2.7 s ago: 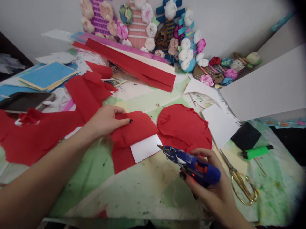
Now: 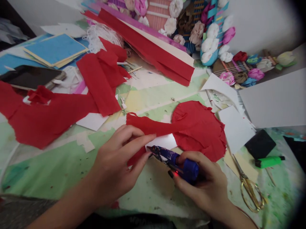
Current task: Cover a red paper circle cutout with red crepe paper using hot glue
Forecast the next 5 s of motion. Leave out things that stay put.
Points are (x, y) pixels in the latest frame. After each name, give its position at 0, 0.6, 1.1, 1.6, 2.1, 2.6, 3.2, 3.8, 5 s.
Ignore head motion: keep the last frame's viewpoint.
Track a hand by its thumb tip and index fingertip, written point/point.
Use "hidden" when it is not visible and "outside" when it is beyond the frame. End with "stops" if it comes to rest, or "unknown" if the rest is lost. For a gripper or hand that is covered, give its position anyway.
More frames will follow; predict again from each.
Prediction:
blue hot glue gun: (176, 163) (184, 162) (184, 151) (184, 153) (203, 152) (209, 150) (213, 161) (212, 188) (214, 126)
left hand: (144, 147)/(156, 138) (171, 155)/(185, 160) (175, 146)/(182, 153) (184, 152)/(180, 152) (197, 150)/(198, 152) (198, 142)/(208, 147) (202, 154)/(209, 159) (197, 174)/(214, 176) (247, 159)/(229, 144)
right hand: (175, 172)/(179, 163) (176, 170)/(187, 150) (176, 162)/(188, 142) (176, 162)/(189, 145) (192, 160)/(206, 144) (201, 158)/(216, 144) (202, 169)/(217, 154) (214, 207)/(218, 181) (244, 126)/(238, 131)

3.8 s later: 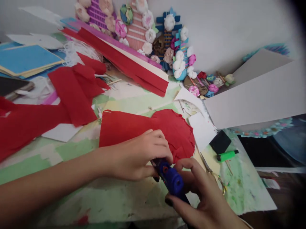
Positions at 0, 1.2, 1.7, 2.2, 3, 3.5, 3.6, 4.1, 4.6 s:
blue hot glue gun: (170, 178) (173, 129) (174, 133) (172, 131) (165, 134) (165, 133) (165, 133) (164, 131) (164, 129)
long translucent glue stick: hidden hidden hidden hidden hidden (204, 82) (219, 83) (233, 82) (250, 81)
left hand: (160, 169)/(171, 167) (194, 151)/(186, 142) (185, 157)/(180, 152) (180, 157)/(176, 155) (173, 160)/(172, 158) (173, 160)/(169, 160) (173, 159)/(168, 159) (172, 157)/(166, 158) (171, 155)/(165, 159)
right hand: (173, 194)/(174, 172) (189, 127)/(189, 131) (192, 110)/(192, 107) (197, 109)/(197, 105) (186, 111)/(186, 106) (213, 83)/(210, 80) (213, 83)/(215, 80) unknown

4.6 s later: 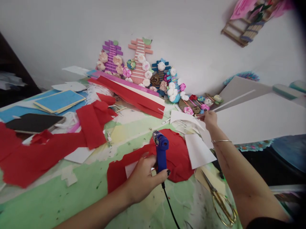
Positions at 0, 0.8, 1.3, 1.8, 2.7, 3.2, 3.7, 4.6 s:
blue hot glue gun: (161, 148) (162, 148) (165, 150) (166, 152) (186, 167) (208, 208) (159, 188) hidden
red crepe-covered circle cutout with handle: (151, 153) (151, 153) (151, 153) (151, 153) (151, 153) (151, 153) (141, 157) (142, 158)
long translucent glue stick: (227, 104) (232, 199) (231, 209) (230, 207) (227, 228) outside (210, 205) hidden
left hand: (168, 170)/(164, 175) (169, 171)/(160, 175) (169, 175)/(163, 178) (171, 178)/(166, 177) (185, 200)/(176, 190) (130, 161)/(134, 150) (125, 154)/(122, 153) (125, 155)/(126, 151)
right hand: (196, 109)/(196, 109) (195, 170)/(193, 170) (186, 176)/(190, 172) (189, 172)/(188, 173) (173, 188)/(189, 175) (192, 214)/(187, 211) (151, 197)/(154, 209) unknown

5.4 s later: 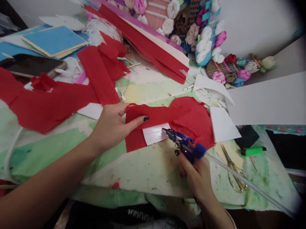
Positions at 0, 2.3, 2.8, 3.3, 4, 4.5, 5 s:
blue hot glue gun: (187, 146) hidden (297, 200) (276, 177) (279, 185) stops
red crepe-covered circle cutout with handle: (170, 121) (182, 137) (183, 139) (182, 137) (178, 137) (176, 136) (175, 136)
long translucent glue stick: (249, 183) hidden (240, 220) (230, 169) (249, 175) stops
left hand: (145, 116)/(146, 113) (168, 150)/(169, 134) (168, 156)/(172, 142) (168, 159)/(174, 145) (173, 162)/(177, 149) stops

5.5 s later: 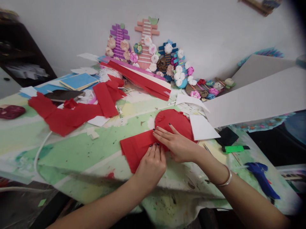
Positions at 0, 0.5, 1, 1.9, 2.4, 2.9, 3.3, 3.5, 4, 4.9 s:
red crepe-covered circle cutout with handle: (158, 135) (157, 136) (157, 136) (160, 135) (160, 135) (158, 133) (152, 108) (158, 115) (168, 102) (165, 96)
white paper card: (203, 128) (203, 128) (203, 128) (203, 128) (206, 126) (202, 124) (198, 118) (204, 123) stops
left hand: (159, 158)/(161, 148) (152, 155)/(151, 141) (144, 171)/(141, 148) (161, 159)/(159, 138) (158, 139)/(153, 130) (157, 137)/(154, 134) (150, 114)/(150, 118) (157, 114)/(159, 122) (156, 115)/(155, 104) (123, 88)/(120, 86)
right hand: (172, 150)/(153, 135) (160, 143)/(149, 133) (153, 149)/(146, 138) (190, 143)/(185, 133) (198, 141)/(195, 129) (198, 133)/(200, 123) (204, 115)/(210, 108) (181, 117)/(178, 116) (165, 123)/(179, 110) (209, 89)/(206, 88)

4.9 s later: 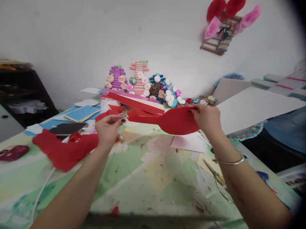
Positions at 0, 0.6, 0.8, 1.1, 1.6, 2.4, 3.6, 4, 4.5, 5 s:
red crepe-covered circle cutout with handle: (160, 120) (165, 129) (165, 128) (166, 129) (163, 138) (163, 135) (162, 134) (159, 135) (154, 143) (155, 145)
left hand: (124, 118)/(122, 117) (133, 120)/(134, 121) (147, 136)/(144, 125) (150, 136)/(147, 130) (150, 139)/(148, 143) (146, 139)/(146, 135) (136, 124)/(134, 128) (155, 140)/(155, 142) (158, 147)/(155, 145) (160, 148)/(157, 147)
right hand: (194, 111)/(192, 110) (187, 108)/(184, 106) (187, 108)/(185, 105) (187, 110)/(185, 102) (167, 140)/(168, 146) (161, 147)/(162, 143) stops

